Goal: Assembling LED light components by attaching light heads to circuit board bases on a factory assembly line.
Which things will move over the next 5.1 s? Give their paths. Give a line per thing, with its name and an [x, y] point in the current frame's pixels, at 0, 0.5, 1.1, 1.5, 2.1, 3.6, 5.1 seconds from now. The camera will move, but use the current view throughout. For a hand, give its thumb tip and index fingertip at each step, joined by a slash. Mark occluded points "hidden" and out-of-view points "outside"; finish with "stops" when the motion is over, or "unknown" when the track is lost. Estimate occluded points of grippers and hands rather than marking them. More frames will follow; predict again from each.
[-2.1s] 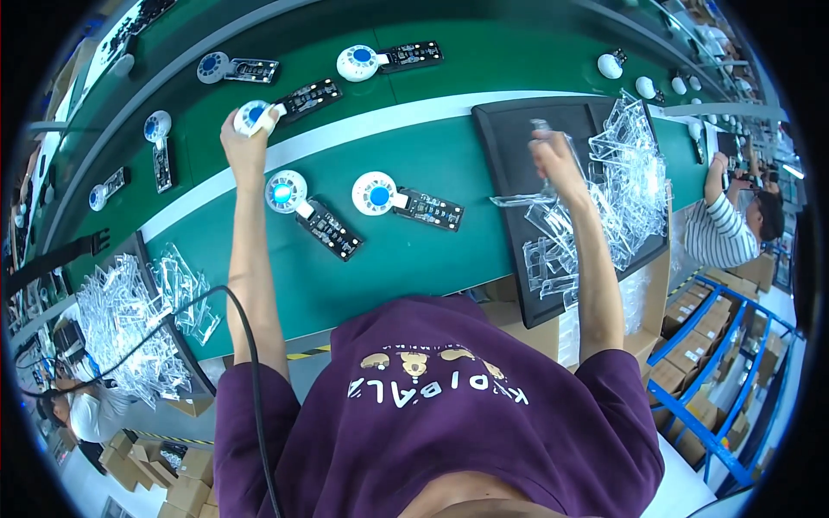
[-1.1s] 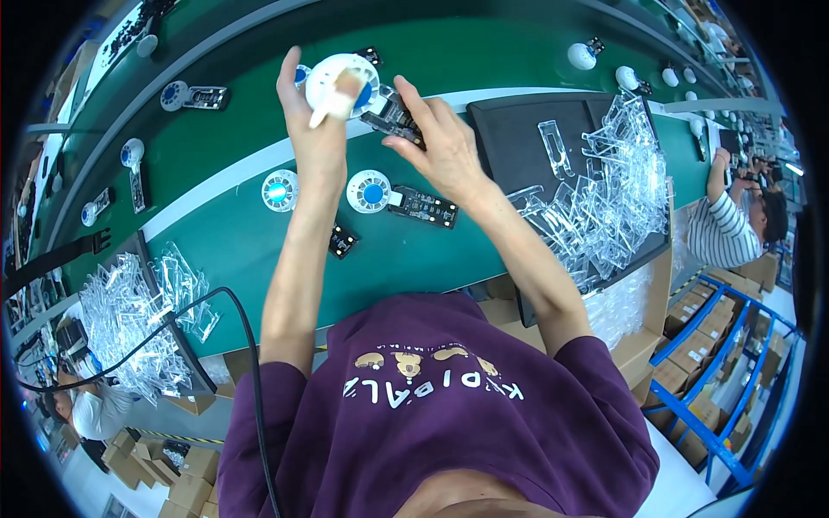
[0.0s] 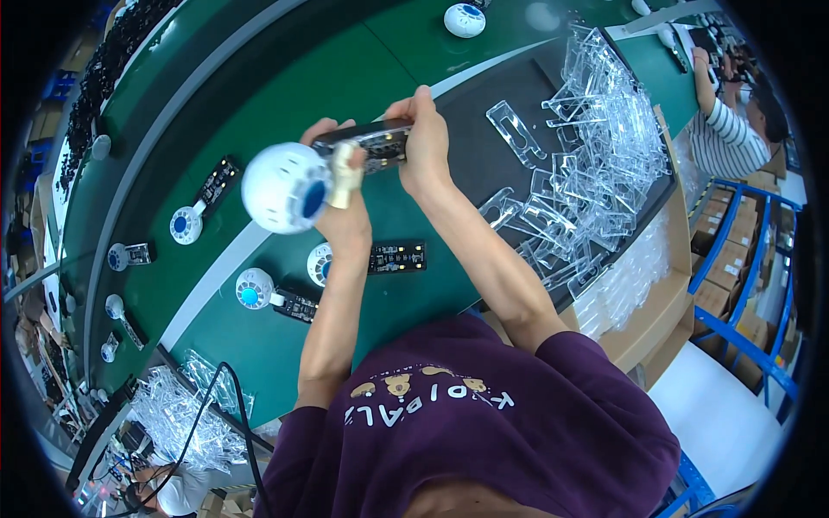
white light head with circuit board base: [324, 168] [296, 84] [132, 311] stops
white light head with circuit board base: [203, 201] [203, 201] [181, 231] [173, 244] [276, 225] [196, 178] [141, 285]
white light head with circuit board base: [466, 17] [466, 17] [466, 17] [466, 17] [466, 17] [466, 17] [347, 201]
clear plastic cover: [369, 145] [332, 97] [142, 324] stops
clear plastic cover: [516, 133] [498, 111] [497, 121] [507, 128] [344, 175] [219, 190] [150, 299]
clear plastic cover: [496, 207] [496, 207] [496, 207] [496, 207] [496, 207] [489, 216] [478, 155]
left hand: [362, 143]/[329, 126] [297, 83]/[288, 92] [170, 237]/[179, 251] [156, 238]/[157, 247] [265, 156]/[265, 148] [194, 163]/[192, 174] [278, 143]/[289, 132]
right hand: [426, 85]/[387, 118] [475, 108]/[482, 96] [513, 132]/[512, 110] [521, 140]/[492, 116] [362, 197]/[357, 147] [478, 223]/[480, 192] [491, 163]/[490, 132]

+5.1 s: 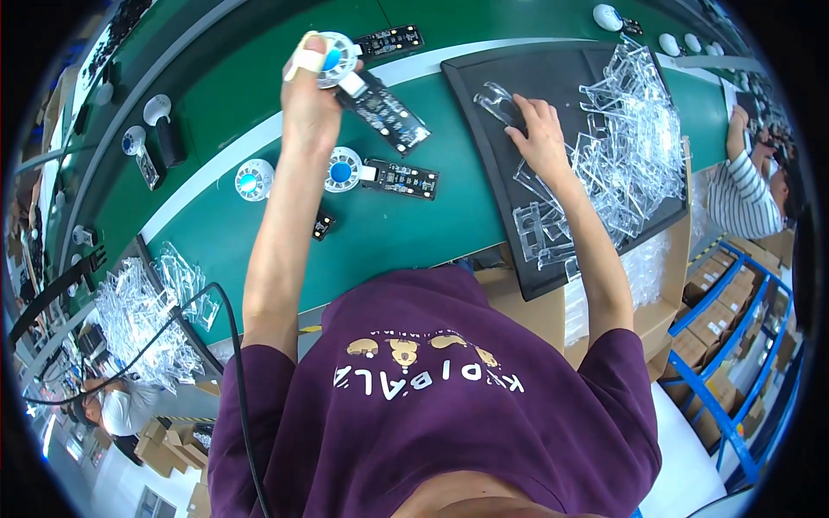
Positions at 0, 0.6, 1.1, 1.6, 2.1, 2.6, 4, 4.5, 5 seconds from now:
white light head with circuit board base: [363, 91] [337, 90] [306, 98] [308, 29] stops
white light head with circuit board base: [376, 45] [376, 45] [376, 45] [376, 45] [235, 110] [390, 134] stops
white light head with circuit board base: hidden hidden outside outside outside outside [359, 48] [349, 52] [319, 93]
clear plastic cover: [500, 106] [366, 113] [339, 118] [339, 30] [328, 17] stops
clear plastic cover: hidden hidden hidden hidden hidden [573, 153] [391, 64] [384, 75] [379, 88]
left hand: [310, 40]/[322, 38] [336, 42]/[305, 37] [351, 78]/[351, 62] [327, 48]/[295, 40] [215, 113]/[197, 112] [365, 113]/[338, 90] [349, 6]/[328, 13] [335, 16]/[305, 14] [340, 68]/[329, 48]
right hand: [509, 126]/[515, 96] [399, 138]/[412, 90] [396, 109]/[400, 74] [399, 14]/[380, 34] [500, 96]/[503, 92] [560, 177]/[563, 152] [392, 88]/[408, 41] [382, 98]/[392, 46] [423, 45]/[403, 48]

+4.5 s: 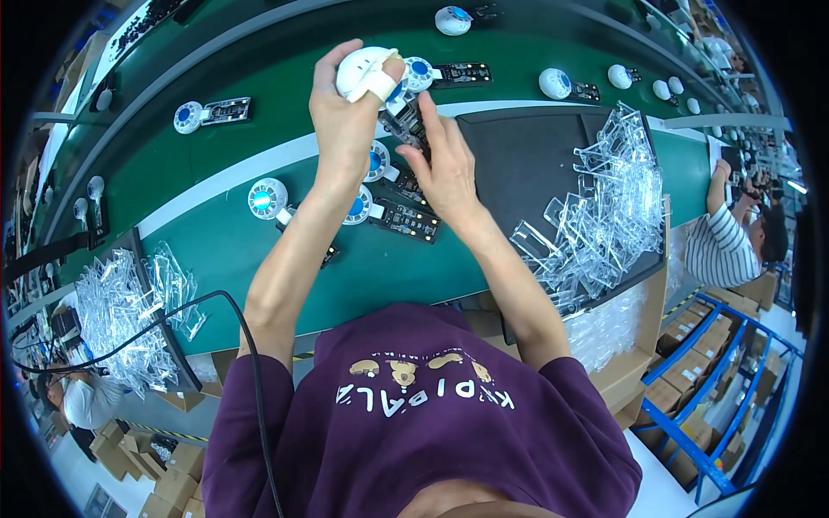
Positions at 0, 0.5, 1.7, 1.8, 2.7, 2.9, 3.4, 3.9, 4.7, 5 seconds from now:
white light head with circuit board base: [386, 93] [354, 123] [149, 148] stops
white light head with circuit board base: [444, 74] [444, 74] [339, 88] [341, 87] [406, 111] [382, 116] [328, 120] [337, 28] [333, 40] [333, 40]
white light head with circuit board base: [464, 18] [464, 18] [464, 18] [464, 18] [464, 18] [464, 18] [464, 18] [464, 18] [220, 208] [242, 207]
white light head with circuit board base: [567, 85] [567, 85] [567, 85] [567, 85] [567, 85] [567, 85] [567, 85] [567, 85] [349, 89] [413, 150]
clear plastic cover: [405, 120] [401, 131] [156, 156] stops
clear plastic cover: hidden hidden [548, 198] [543, 192] [424, 133] [407, 138] [374, 134] [365, 36] [368, 43] [370, 47]
left hand: [386, 58]/[354, 48] [382, 107]/[370, 86] [321, 81]/[308, 91] [327, 77]/[304, 81] [394, 77]/[367, 76] [378, 80]/[353, 81] [365, 110]/[356, 99] [293, 68]/[253, 74] [198, 218]/[191, 226] [241, 204]/[209, 190]
right hand: [404, 142]/[423, 96] [451, 100]/[431, 99] [550, 183]/[551, 168] [548, 173]/[548, 161] [420, 158]/[435, 111] [410, 150]/[423, 104] [399, 114]/[406, 95] [410, 18]/[401, 37] [383, 122]/[392, 93] [408, 193]/[430, 161]

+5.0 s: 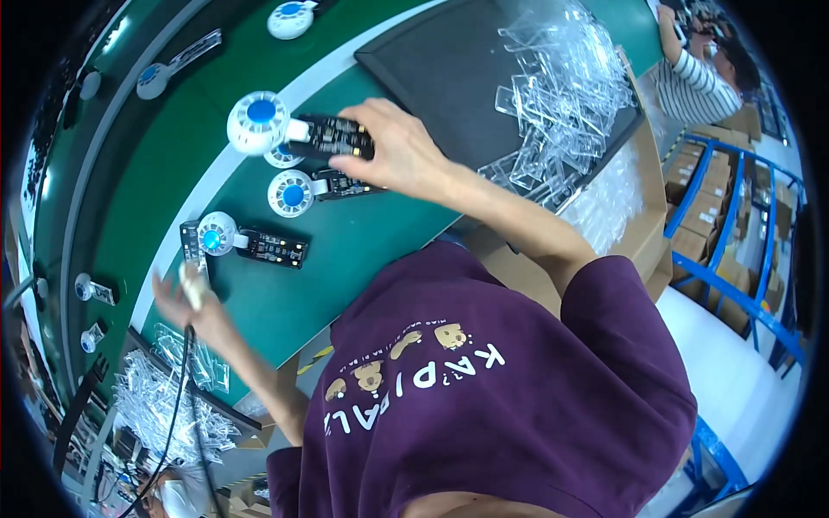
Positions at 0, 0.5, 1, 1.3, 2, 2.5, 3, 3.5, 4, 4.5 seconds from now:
white light head with circuit board base: [298, 129] [349, 135] [364, 115] [304, 98] [257, 119] [252, 60] [91, 175] stops
white light head with circuit board base: [295, 17] [295, 17] [295, 17] [295, 17] [295, 17] [295, 17] [295, 17] [146, 157] [180, 138] [257, 105]
clear plastic cover: hidden [510, 179] [485, 103] [341, 99] [313, 113] [298, 62] [99, 179] stops
clear plastic cover: hidden hidden hidden hidden hidden hidden [504, 81] [441, 55] [404, 38] [250, 142]
left hand: [192, 268]/[160, 275] [286, 91]/[293, 89] [310, 71]/[318, 69] [281, 64]/[277, 66] [283, 91]/[293, 74] [263, 48]/[256, 44] [151, 144]/[118, 161] [137, 177]/[141, 187] [153, 119]/[166, 109] [239, 73]/[244, 71]
right hand: [333, 164]/[338, 118] [506, 184]/[509, 163] [469, 97]/[458, 74] [370, 103]/[366, 55] [327, 107]/[324, 74] [341, 29]/[332, 52] [504, 109]/[496, 82] [462, 74]/[472, 51] [419, 70]/[427, 33] [318, 129]/[311, 77]

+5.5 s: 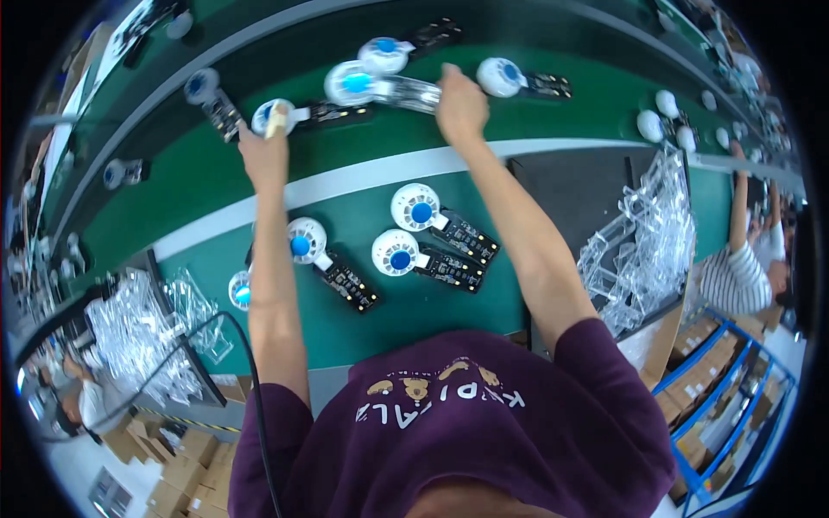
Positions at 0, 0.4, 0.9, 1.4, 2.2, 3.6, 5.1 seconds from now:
white light head with circuit board base: [382, 88] [142, 211] stops
white light head with circuit board base: [308, 115] [285, 170] [344, 209] stops
white light head with circuit board base: [408, 47] [408, 47] [408, 47] [327, 56] [363, 150] [264, 120] [264, 120]
white light head with circuit board base: [522, 80] [522, 80] [522, 80] [522, 80] [522, 80] [316, 92] [445, 188]
clear plastic cover: [412, 93] [155, 197] stops
clear plastic cover: hidden hidden [615, 225] [547, 163] [398, 147] [287, 124] [287, 124]
clear plastic cover: hidden hidden hidden hidden hidden [610, 225] [474, 218]
left hand: [286, 109]/[253, 124] [241, 151]/[230, 152] [297, 86]/[260, 77] [292, 59]/[274, 61] [331, 96]/[326, 82] [295, 75]/[247, 70] [439, 141]/[437, 125]
right hand: [445, 77]/[449, 80] [578, 192]/[582, 198] [603, 261]/[591, 232] [555, 197]/[552, 168] [409, 174]/[419, 119] [578, 232]/[591, 222] [458, 211]/[473, 165]

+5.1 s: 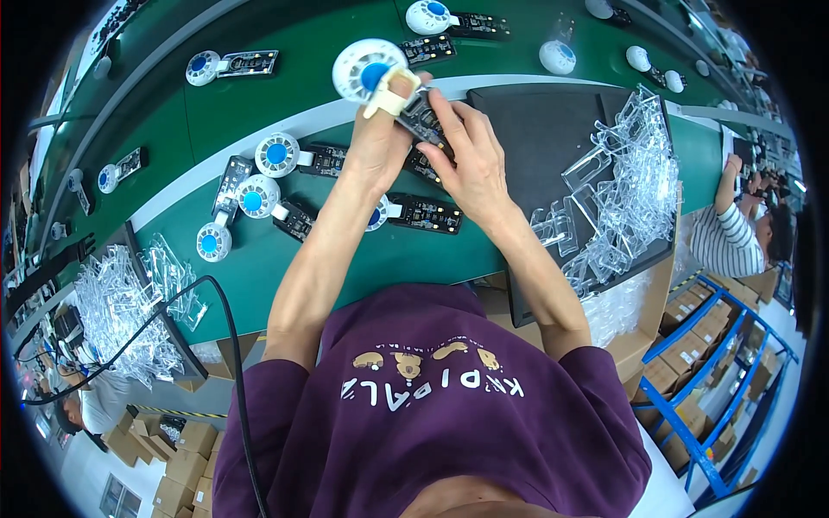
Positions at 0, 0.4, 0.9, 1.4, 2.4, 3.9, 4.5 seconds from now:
white light head with circuit board base: [395, 93] [380, 85] [284, 20] [145, 94] stops
white light head with circuit board base: [417, 52] [417, 52] [417, 52] [302, 77] [298, 72] [194, 57] [194, 57]
white light head with circuit board base: [456, 19] [456, 19] [456, 19] [456, 19] [456, 19] [255, 70] [433, 72]
clear plastic cover: [425, 117] [430, 105] [322, 27] [151, 108] stops
clear plastic cover: [587, 166] [587, 166] [581, 164] [576, 163] [336, 78] hidden [201, 79]
left hand: [399, 71]/[401, 63] [404, 83]/[392, 63] [264, 10]/[267, 11] [289, 73]/[270, 87] [328, 62]/[334, 56] [223, 48]/[220, 49] [417, 22]/[418, 25]
right hand: [425, 145]/[437, 97] [463, 92]/[438, 104] [547, 110]/[572, 114] [577, 137]/[584, 133] [358, 88]/[352, 49] [580, 147]/[583, 125] [497, 118]/[517, 82]

